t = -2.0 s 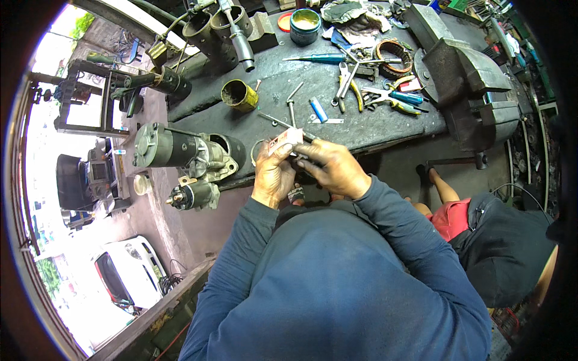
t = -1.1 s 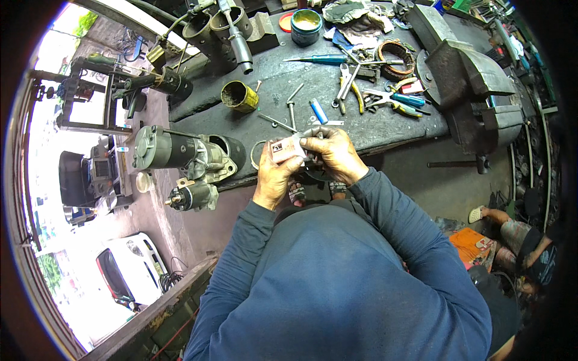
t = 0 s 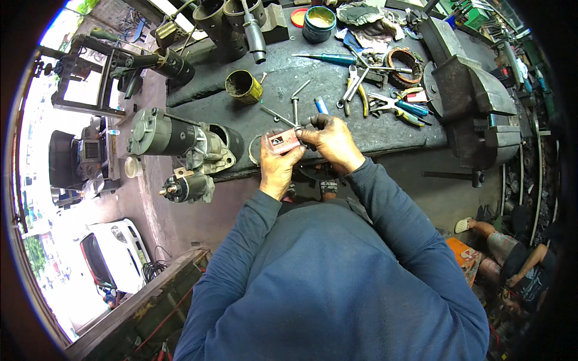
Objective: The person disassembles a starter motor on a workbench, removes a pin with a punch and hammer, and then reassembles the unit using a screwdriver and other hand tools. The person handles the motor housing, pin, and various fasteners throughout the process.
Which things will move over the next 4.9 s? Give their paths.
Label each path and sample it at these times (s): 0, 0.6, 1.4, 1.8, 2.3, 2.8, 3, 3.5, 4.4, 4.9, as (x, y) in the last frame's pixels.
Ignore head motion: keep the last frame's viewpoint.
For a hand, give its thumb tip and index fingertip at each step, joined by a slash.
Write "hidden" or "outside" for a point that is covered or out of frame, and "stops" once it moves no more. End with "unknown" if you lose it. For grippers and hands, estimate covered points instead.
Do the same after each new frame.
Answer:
left hand: (301, 148)/(287, 132) (297, 142)/(283, 132) (295, 137)/(295, 125) (290, 130)/(294, 124) (278, 126)/(291, 126) (282, 130)/(294, 131) (280, 126)/(291, 127) (275, 127)/(285, 126) (268, 125)/(280, 124) (262, 127)/(282, 121)
right hand: (299, 132)/(303, 129) (293, 124)/(295, 128) (301, 121)/(304, 117) (302, 129)/(297, 122) (296, 124)/(295, 114) (298, 132)/(301, 129) (295, 120)/(297, 121) (293, 133)/(295, 127) (308, 127)/(292, 117) (287, 136)/(283, 116)

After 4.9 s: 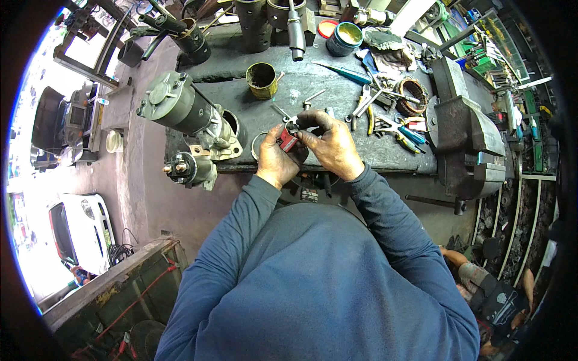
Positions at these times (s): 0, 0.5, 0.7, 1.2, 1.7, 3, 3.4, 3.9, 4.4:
small red and white cardboard box: (288, 138) (287, 145) (287, 143) (299, 147) (290, 150) (255, 195) (217, 198) (189, 104) hidden
small black cylindrical part: hidden hidden hidden hidden hidden hidden hidden (308, 204) (322, 212)
left hand: (272, 124)/(291, 123) (277, 128)/(291, 128) (271, 127)/(295, 127) (288, 130)/(303, 131) (303, 154)/(289, 137) (258, 190)/(262, 180) (214, 190)/(216, 185) (187, 97)/(186, 99) (190, 110)/(189, 100)
right hand: (300, 137)/(300, 118) (307, 143)/(297, 124) (323, 135)/(320, 119) (309, 146)/(305, 133) (302, 140)/(297, 136) (264, 187)/(261, 184) (226, 206)/(222, 183) (299, 207)/(306, 201) (314, 214)/(324, 209)

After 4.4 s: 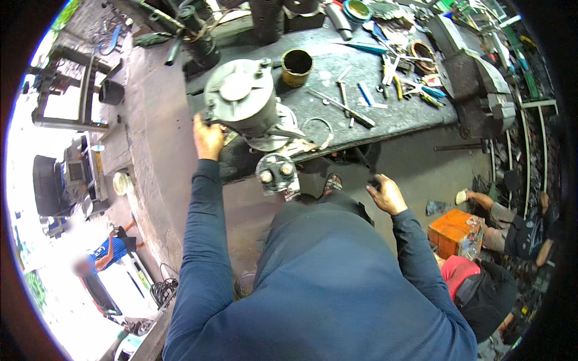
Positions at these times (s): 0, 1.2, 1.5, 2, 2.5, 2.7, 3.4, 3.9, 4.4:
grey starter motor with solenoid: (256, 117) (256, 117) (256, 117) (269, 152) (289, 102) (295, 100) stops
small black cylindrical part: (374, 183) (347, 119) (329, 151) hidden hidden hidden (295, 108) stops
left hand: (213, 118)/(209, 108) (269, 207)/(228, 175) (251, 200)/(234, 130) (236, 161)/(292, 130) (301, 99)/(305, 40) (312, 80)/(321, 40) (301, 70)/(304, 46) stops
right hand: (368, 187)/(374, 180) (356, 130)/(351, 127) (328, 161)/(324, 158) (269, 212)/(254, 202) (313, 145)/(304, 138) (305, 129)/(298, 118) (300, 93)/(296, 90) (296, 96)/(292, 96) (298, 94)/(295, 96)

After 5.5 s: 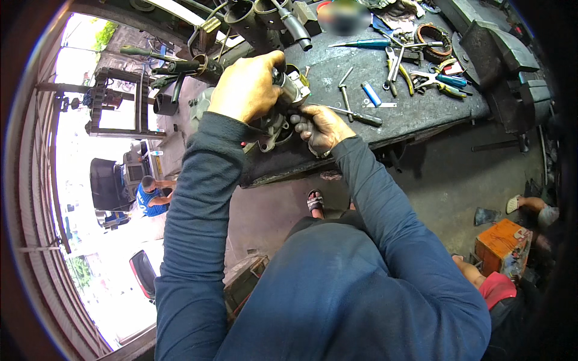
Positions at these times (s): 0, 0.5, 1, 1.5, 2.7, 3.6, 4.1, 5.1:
grey starter motor with solenoid: (272, 114) (274, 109) (273, 111) (273, 109) (274, 108) (272, 109) (274, 108) (252, 101)
small black cylindrical part: (296, 114) (297, 110) (293, 112) (297, 111) (296, 112) (294, 114) (296, 111) (342, 121)
left hand: (276, 90)/(277, 64) (275, 84)/(278, 59) (271, 84)/(276, 61) (274, 85)/(274, 61) (273, 85)/(275, 60) (276, 86)/(277, 58) (272, 85)/(273, 58) (275, 89)/(273, 50)
right hand: (300, 107)/(292, 110) (298, 102)/(295, 108) (297, 103)/(289, 109) (298, 102)/(290, 105) (297, 102)/(290, 107) (296, 106)/(293, 112) (294, 102)/(292, 107) (336, 106)/(336, 113)

